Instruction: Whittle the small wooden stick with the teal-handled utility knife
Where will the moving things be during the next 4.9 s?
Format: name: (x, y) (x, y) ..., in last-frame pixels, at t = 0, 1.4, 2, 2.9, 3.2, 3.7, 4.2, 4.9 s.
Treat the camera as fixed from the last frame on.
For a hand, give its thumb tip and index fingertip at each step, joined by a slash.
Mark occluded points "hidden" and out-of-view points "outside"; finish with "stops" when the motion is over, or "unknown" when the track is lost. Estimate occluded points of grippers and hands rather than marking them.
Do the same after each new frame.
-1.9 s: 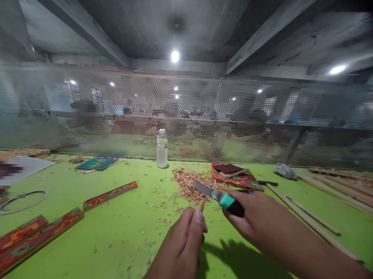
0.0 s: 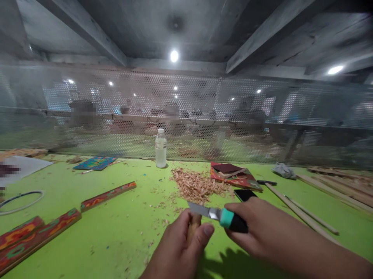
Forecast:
teal and black utility knife: (223, 216) (224, 201) (219, 227) (225, 193) (222, 200) (217, 224) (216, 223) (222, 199)
small wooden stick: (195, 225) (189, 220) (196, 232) (193, 220) (192, 226) (193, 233) (193, 234) (200, 221)
left hand: (208, 223)/(201, 238) (213, 213)/(200, 231) (214, 234)/(214, 230) (209, 206)/(213, 232) (226, 228)/(208, 241) (227, 232)/(208, 248) (224, 223)/(205, 254) (211, 215)/(207, 231)
right hand: (234, 229)/(238, 237) (223, 209)/(232, 218) (230, 243)/(230, 247) (215, 199)/(226, 208) (216, 209)/(224, 215) (226, 237)/(229, 234) (223, 231)/(226, 232) (217, 206)/(230, 214)

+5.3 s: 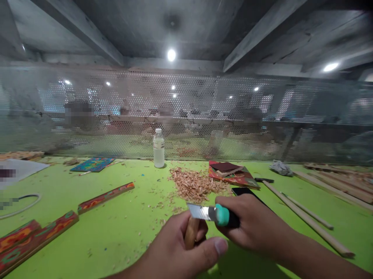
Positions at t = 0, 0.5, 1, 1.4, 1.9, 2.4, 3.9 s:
teal and black utility knife: (217, 215) (214, 225) (217, 216) (214, 229) (226, 199) (216, 227) (217, 221)
left hand: (232, 241)/(204, 243) (227, 235)/(203, 249) (230, 236)/(204, 240) (226, 232)/(198, 245) (217, 221)/(196, 244) (225, 230)/(205, 239) (213, 225)/(206, 233)
right hand: (221, 223)/(229, 225) (232, 234)/(230, 233) (225, 228)/(229, 229) (226, 238)/(226, 238) (228, 206)/(232, 213) (227, 239)/(228, 242) (230, 227)/(231, 230)

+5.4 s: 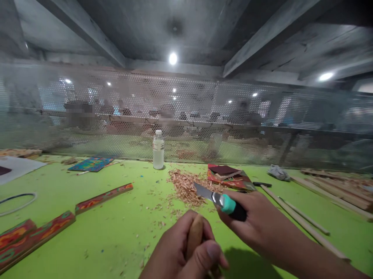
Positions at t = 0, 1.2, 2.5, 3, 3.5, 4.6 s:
teal and black utility knife: (223, 201) (224, 229) (224, 220) (217, 229) (215, 236) (216, 231)
small wooden stick: (195, 237) (187, 234) (197, 236) (195, 227) (195, 223) (191, 227)
left hand: (224, 239)/(212, 250) (214, 236)/(219, 249) (216, 238)/(216, 250) (211, 233)/(210, 219) (205, 237)/(199, 209) (210, 227)/(209, 217)
right hand: (219, 211)/(233, 219) (204, 235)/(220, 253) (209, 234)/(219, 236) (219, 246)/(218, 241) (220, 254)/(210, 225) (221, 253)/(206, 220)

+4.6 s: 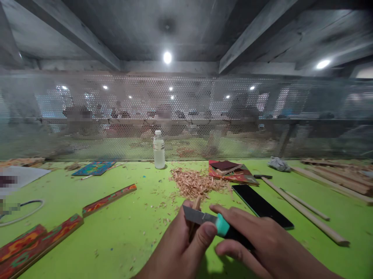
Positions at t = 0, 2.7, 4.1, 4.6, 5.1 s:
teal and black utility knife: (218, 223) (221, 213) (225, 204) (216, 225) (216, 222)
right hand: (223, 243)/(208, 214) (223, 229)/(215, 206) (227, 220)/(218, 198) (215, 243)/(206, 215) (221, 236)/(211, 208)

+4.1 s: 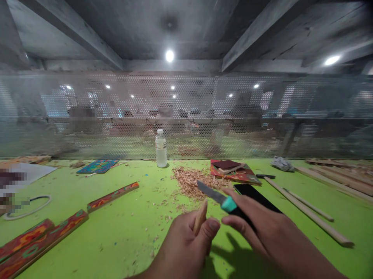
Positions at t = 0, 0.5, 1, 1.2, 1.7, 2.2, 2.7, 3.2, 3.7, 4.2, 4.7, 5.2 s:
teal and black utility knife: (226, 203) (217, 223) (217, 220) (227, 195) (217, 220) (228, 198) (219, 216) (217, 221) (225, 199) (217, 222) (231, 189) (217, 218)
left hand: (216, 214)/(211, 238) (221, 219)/(217, 228) (216, 212)/(210, 236) (214, 210)/(207, 233) (223, 221)/(216, 236) (215, 213)/(202, 236) (219, 214)/(209, 237) (215, 214)/(214, 229) (217, 214)/(216, 231) (214, 214)/(218, 225) (215, 215)/(204, 234) (219, 220)/(211, 240)
right hand: (228, 218)/(220, 197) (216, 241)/(207, 213) (222, 233)/(212, 206) (228, 210)/(222, 190) (219, 243)/(207, 209) (229, 215)/(220, 188) (222, 231)/(211, 204) (216, 237)/(208, 211) (226, 214)/(218, 194) (217, 235)/(208, 213) (229, 200)/(225, 187) (218, 235)/(208, 211)

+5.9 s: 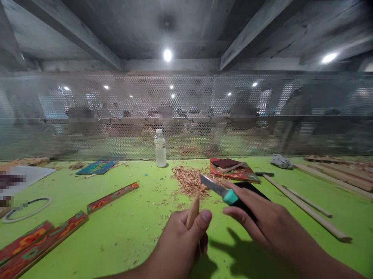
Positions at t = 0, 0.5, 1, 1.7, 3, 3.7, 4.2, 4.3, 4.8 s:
teal and black utility knife: (227, 195) (218, 217) (228, 192) (225, 195) (219, 216) (227, 198) (217, 222) (217, 221) (219, 208)
small wooden stick: (192, 215) (193, 219) (193, 218) (200, 234) (193, 220) (193, 216) stops
left hand: (210, 210)/(205, 241) (217, 221)/(207, 241) (211, 211)/(201, 251) (200, 206)/(213, 216) (221, 225)/(214, 231) (213, 213)/(197, 239) (217, 222)/(199, 235) (217, 220)/(197, 237) (214, 210)/(198, 233)
right hand: (227, 211)/(220, 189) (222, 234)/(210, 205) (227, 207)/(219, 185) (227, 208)/(219, 192) (219, 225)/(221, 227) (227, 211)/(220, 193) (221, 240)/(210, 210) (221, 237)/(210, 208) (222, 213)/(215, 197)

